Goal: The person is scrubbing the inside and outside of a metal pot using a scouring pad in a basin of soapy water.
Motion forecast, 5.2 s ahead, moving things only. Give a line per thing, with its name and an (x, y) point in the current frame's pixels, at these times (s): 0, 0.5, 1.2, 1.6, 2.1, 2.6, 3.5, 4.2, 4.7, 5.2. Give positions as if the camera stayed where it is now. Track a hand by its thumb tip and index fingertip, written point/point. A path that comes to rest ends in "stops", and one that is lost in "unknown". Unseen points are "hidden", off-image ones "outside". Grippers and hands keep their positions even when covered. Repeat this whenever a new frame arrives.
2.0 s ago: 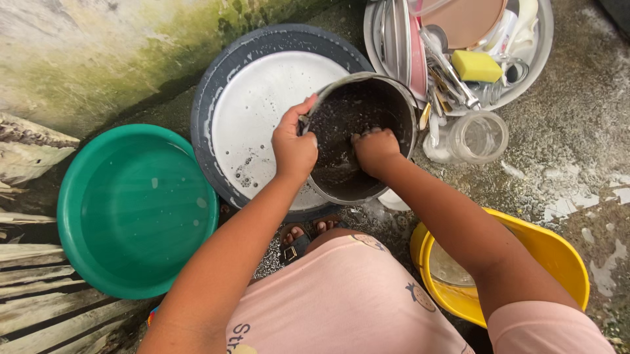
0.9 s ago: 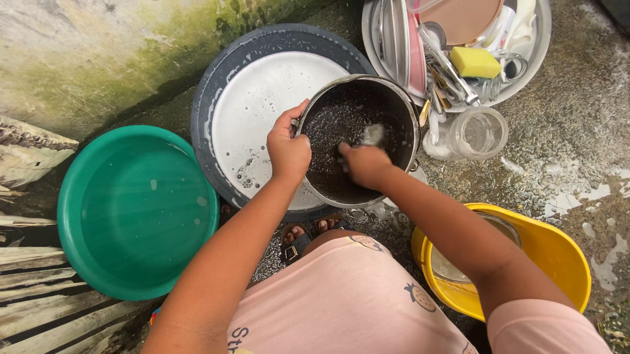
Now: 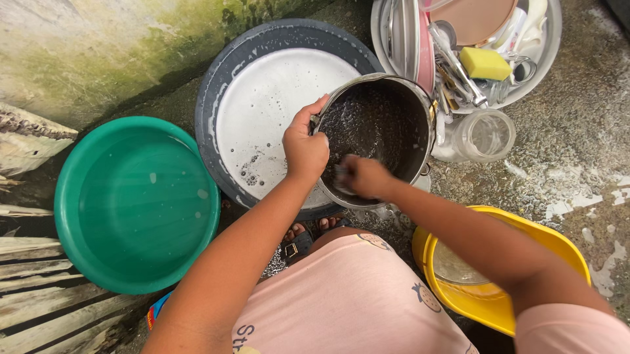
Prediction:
dark metal pot with wire handle: (372, 140) (387, 138) (407, 152) (378, 137) (298, 118) (295, 153) (257, 76) (247, 69) (341, 134) (382, 148)
gray steel scouring pad: (342, 175) (367, 107) (361, 138) (381, 134) (348, 151) (387, 153) (392, 174) (387, 180) (412, 147) (364, 132)
left hand: (320, 136)/(327, 97) (330, 137)/(335, 100) (346, 139)/(353, 107) (317, 128)/(321, 91) (273, 131)/(290, 102) (270, 174)/(253, 174) (236, 100)/(235, 106) (184, 87)/(181, 90) (287, 126)/(282, 106) (324, 145)/(320, 119)
right hand: (341, 178)/(344, 169) (382, 119)/(379, 106) (359, 157)/(359, 143) (391, 152)/(392, 130) (350, 162)/(352, 144) (378, 154)/(390, 143) (394, 181)/(398, 168) (385, 178)/(393, 174) (412, 150)/(412, 132) (378, 134)/(377, 121)

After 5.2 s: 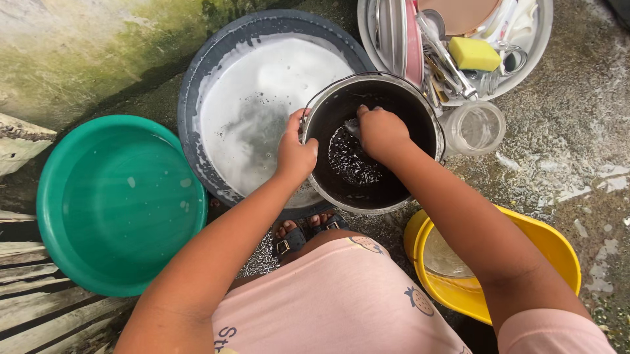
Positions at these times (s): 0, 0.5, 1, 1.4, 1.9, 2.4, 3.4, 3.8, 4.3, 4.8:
dark metal pot with wire handle: (371, 144) (385, 149) (386, 153) (385, 153) (388, 155) (394, 159) (391, 155) (392, 150) stops
gray steel scouring pad: (353, 128) (353, 120) (350, 125) (354, 124) (349, 134) (356, 133) (349, 139) (373, 179) (370, 115) (359, 155)
left hand: (312, 142)/(308, 115) (333, 125)/(330, 110) (327, 140)/(330, 108) (327, 140)/(332, 107) (326, 142)/(332, 110) (330, 142)/(337, 111) (329, 137)/(336, 107) stops
right hand: (367, 129)/(366, 117) (360, 128)/(360, 114) (348, 146)/(342, 137) (362, 128)/(361, 116) (361, 145)/(350, 129) (364, 150)/(359, 138) (352, 154)/(347, 144) (388, 191)/(388, 189) (365, 136)/(356, 124) (352, 162)/(347, 144)

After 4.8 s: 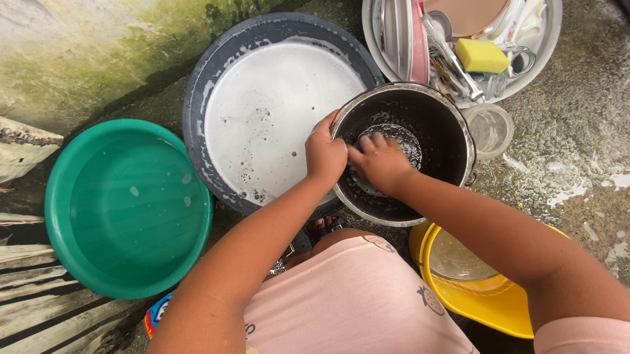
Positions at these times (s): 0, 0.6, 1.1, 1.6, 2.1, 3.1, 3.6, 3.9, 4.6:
gray steel scouring pad: (362, 159) (374, 125) (367, 130) (361, 135) (355, 140) (384, 122) (367, 123) (365, 126) (360, 135)
left hand: (335, 141)/(336, 111) (335, 142)/(337, 113) (338, 143)/(342, 114) (337, 145)/(339, 114) (334, 142)/(337, 112) (343, 126)/(349, 90) (345, 130)/(346, 109) (336, 137)/(337, 116) (339, 135)/(339, 112)
right hand: (355, 167)/(350, 148) (377, 142)/(384, 127) (354, 160)/(351, 153) (357, 155)/(358, 152) (358, 151)/(358, 146) (390, 120)/(396, 117) (368, 123)/(373, 120) (351, 172)/(354, 170) (364, 154)/(363, 143)

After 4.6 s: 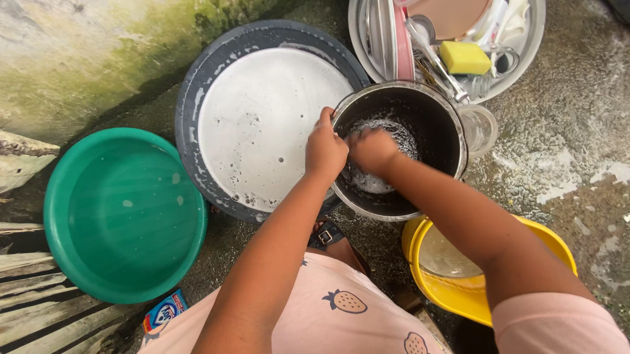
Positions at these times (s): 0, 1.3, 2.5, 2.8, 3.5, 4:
gray steel scouring pad: (355, 138) hidden (371, 130) (380, 123) (368, 118) hidden
right hand: (359, 156)/(358, 146) (362, 170)/(358, 164) (382, 146)/(374, 132) (391, 134)/(388, 123) (374, 135)/(374, 128) (354, 146)/(355, 143)

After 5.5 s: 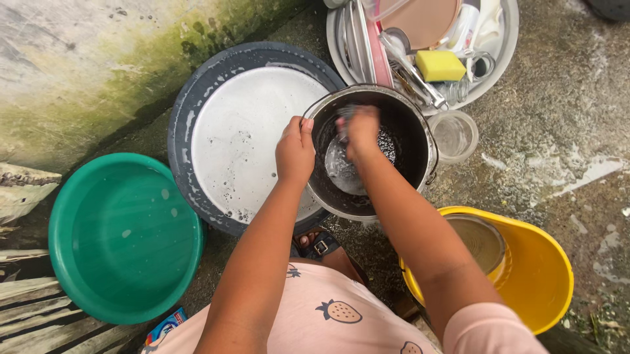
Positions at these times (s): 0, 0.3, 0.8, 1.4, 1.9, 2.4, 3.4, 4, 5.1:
dark metal pot with wire handle: (366, 152) (367, 148) (368, 151) (361, 146) (327, 109) (339, 124) (353, 149) stops
gray steel scouring pad: (345, 119) (323, 175) (328, 140) (329, 147) (382, 180) (358, 167) (314, 145) (329, 112) (312, 134)
left hand: (309, 118)/(307, 126) (307, 117)/(304, 125) (310, 119)/(306, 126) (313, 127)/(299, 123) (281, 137)/(273, 123) (282, 145)/(273, 117) (294, 133)/(283, 125) (300, 132)/(289, 123) (296, 154)/(286, 112)
right hand: (354, 108)/(350, 104) (313, 161)/(310, 160) (318, 137)/(319, 138) (327, 153)/(334, 148) (380, 186)/(390, 180) (356, 196)/(358, 194) (307, 148)/(313, 143) (334, 107)/(339, 104) (312, 140)/(314, 130)

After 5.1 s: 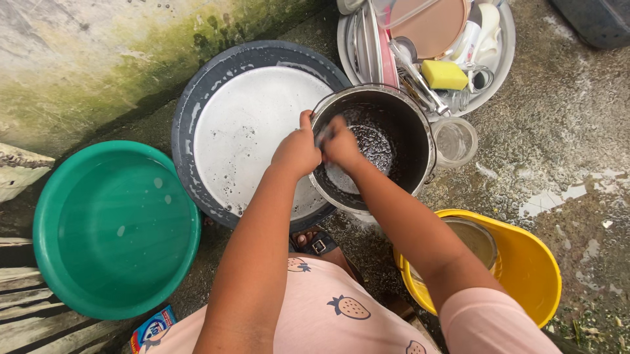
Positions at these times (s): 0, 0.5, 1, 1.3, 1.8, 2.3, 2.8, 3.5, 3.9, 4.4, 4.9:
dark metal pot with wire handle: (371, 148) (378, 151) (375, 151) (374, 155) (372, 154) (368, 153) (367, 153) (366, 157) (368, 155) (365, 154) (425, 141)
gray steel scouring pad: (326, 135) (335, 133) (332, 153) (329, 136) (329, 150) (322, 173) (322, 176) (318, 174) (368, 173) (358, 183) (415, 161)
left hand: (311, 151)/(304, 110) (321, 149)/(316, 111) (318, 147)/(314, 110) (317, 146)/(313, 108) (315, 145)/(313, 108) (312, 141)/(314, 105) (312, 142)/(312, 106) (307, 143)/(308, 107) (311, 142)/(311, 108) (307, 138)/(314, 104) (397, 131)/(431, 111)
right hand: (325, 140)/(328, 131) (335, 134)/(336, 132) (330, 162)/(327, 155) (330, 135)/(334, 127) (324, 156)/(323, 152) (317, 180)/(322, 174) (328, 188)/(323, 183) (330, 183)/(315, 170) (373, 190)/(376, 184) (367, 195)/(357, 188) (417, 170)/(422, 152)

